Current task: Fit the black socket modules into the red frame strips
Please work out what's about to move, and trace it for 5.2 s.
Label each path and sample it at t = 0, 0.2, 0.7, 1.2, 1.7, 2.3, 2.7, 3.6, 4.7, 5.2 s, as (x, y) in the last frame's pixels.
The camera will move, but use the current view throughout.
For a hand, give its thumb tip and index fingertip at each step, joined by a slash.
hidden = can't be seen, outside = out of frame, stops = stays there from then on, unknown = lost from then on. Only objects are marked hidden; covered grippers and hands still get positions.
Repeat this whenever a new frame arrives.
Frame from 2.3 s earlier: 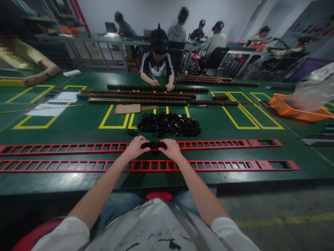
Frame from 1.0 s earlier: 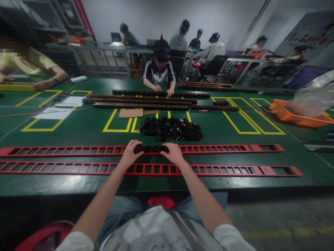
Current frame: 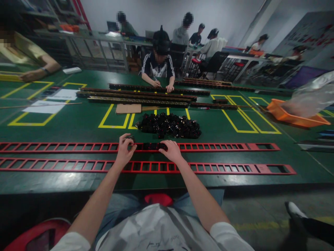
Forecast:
red ladder-like frame strip: (141, 147) (141, 147) (141, 146) (141, 146) (141, 146) (143, 145) (147, 144) (142, 144) stops
black socket module: (130, 142) (132, 143) (137, 145) (139, 145) (139, 146) (142, 144) stops
left hand: (135, 143)/(133, 144) (134, 143)/(135, 141) (137, 148)/(141, 138) (136, 149)/(144, 141) (136, 149)/(143, 141) (141, 149)/(145, 140) (143, 146)/(144, 138) (143, 145)/(144, 140) stops
right hand: (160, 148)/(160, 142) (160, 148)/(160, 142) (159, 148)/(160, 142) (159, 148)/(160, 142) (159, 148)/(160, 142) (160, 150)/(160, 142) (161, 149)/(162, 141) (163, 148)/(162, 141) (162, 148)/(162, 141) (173, 142)/(169, 139)

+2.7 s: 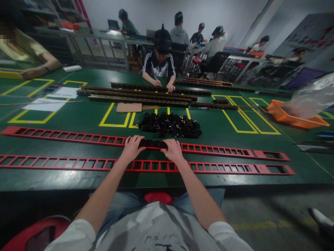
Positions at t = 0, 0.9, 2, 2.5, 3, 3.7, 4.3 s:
right hand: (161, 149)/(162, 141) (163, 148)/(162, 141) (162, 148)/(162, 141) (173, 142)/(169, 139) (174, 143)/(171, 142) (172, 142)/(169, 141) (164, 144)/(163, 143)

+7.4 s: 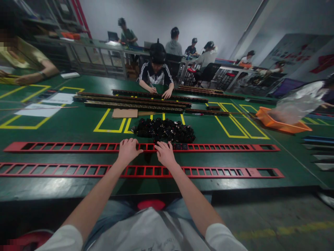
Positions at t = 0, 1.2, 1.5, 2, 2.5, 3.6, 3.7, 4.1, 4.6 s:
black socket module: hidden (144, 143) (143, 143) (149, 147) (149, 147) (149, 146) stops
left hand: (142, 149)/(138, 145) (145, 146)/(144, 139) (146, 147)/(143, 141) (150, 151)/(151, 144) stops

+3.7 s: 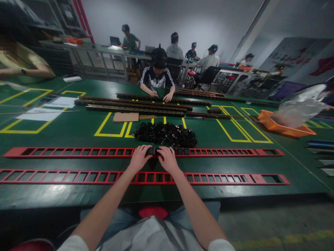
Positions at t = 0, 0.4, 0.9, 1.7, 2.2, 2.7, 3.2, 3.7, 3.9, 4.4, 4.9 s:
left hand: (150, 155)/(152, 148) (150, 155)/(153, 147) (150, 155)/(152, 147) (149, 155)/(151, 148) (149, 154)/(151, 147) (150, 155)/(152, 148) (149, 153)/(152, 148) (149, 154)/(152, 149) (150, 154)/(152, 149) (147, 149)/(150, 145) (143, 143)/(143, 136)

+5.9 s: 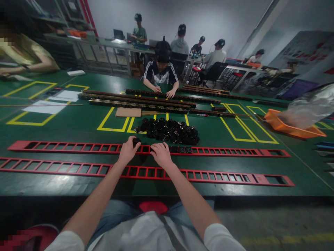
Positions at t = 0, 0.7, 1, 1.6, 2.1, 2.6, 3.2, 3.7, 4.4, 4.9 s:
black socket module: (136, 142) (139, 150) (141, 150) (144, 147) (145, 147) (144, 148) (145, 148) (144, 148) (163, 150) (163, 150)
left hand: (140, 143)/(136, 138) (143, 149)/(141, 142) (143, 151)/(145, 143) (145, 151)/(146, 144) (145, 151)/(147, 144) (145, 151)/(148, 144) (145, 151)/(148, 145) (146, 151)/(148, 146) (135, 153)/(137, 145) (127, 152)/(124, 145)
right hand: (152, 151)/(150, 148) (150, 152)/(150, 144) (149, 155)/(150, 143) (151, 153)/(151, 144) (151, 153)/(150, 145) (151, 153)/(151, 144) (151, 153)/(151, 145) (151, 153)/(151, 145) (150, 155)/(151, 145) (158, 154)/(159, 144)

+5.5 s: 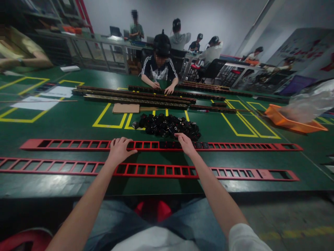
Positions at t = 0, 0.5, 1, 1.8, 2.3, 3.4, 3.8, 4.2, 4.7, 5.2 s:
red ladder-like frame strip: (159, 146) (157, 146) (158, 145) (157, 147) (154, 147) (160, 147) (164, 147) (164, 147) (164, 146) (169, 146)
black socket module: hidden hidden hidden hidden hidden hidden (162, 132) (162, 133) (160, 143) (159, 145)
left hand: (136, 149)/(132, 141) (136, 149)/(133, 141) (137, 149)/(134, 141) (139, 150)/(136, 143) (139, 151)/(136, 143) (139, 151)/(138, 140) stops
right hand: (178, 135)/(175, 135) (178, 132)/(185, 141) (198, 130)/(204, 139) (185, 151)/(187, 141) (185, 153)/(187, 142) (167, 149)/(166, 146) (162, 136)/(161, 131) (163, 137)/(162, 130) (161, 148)/(157, 138) (162, 148)/(156, 141)

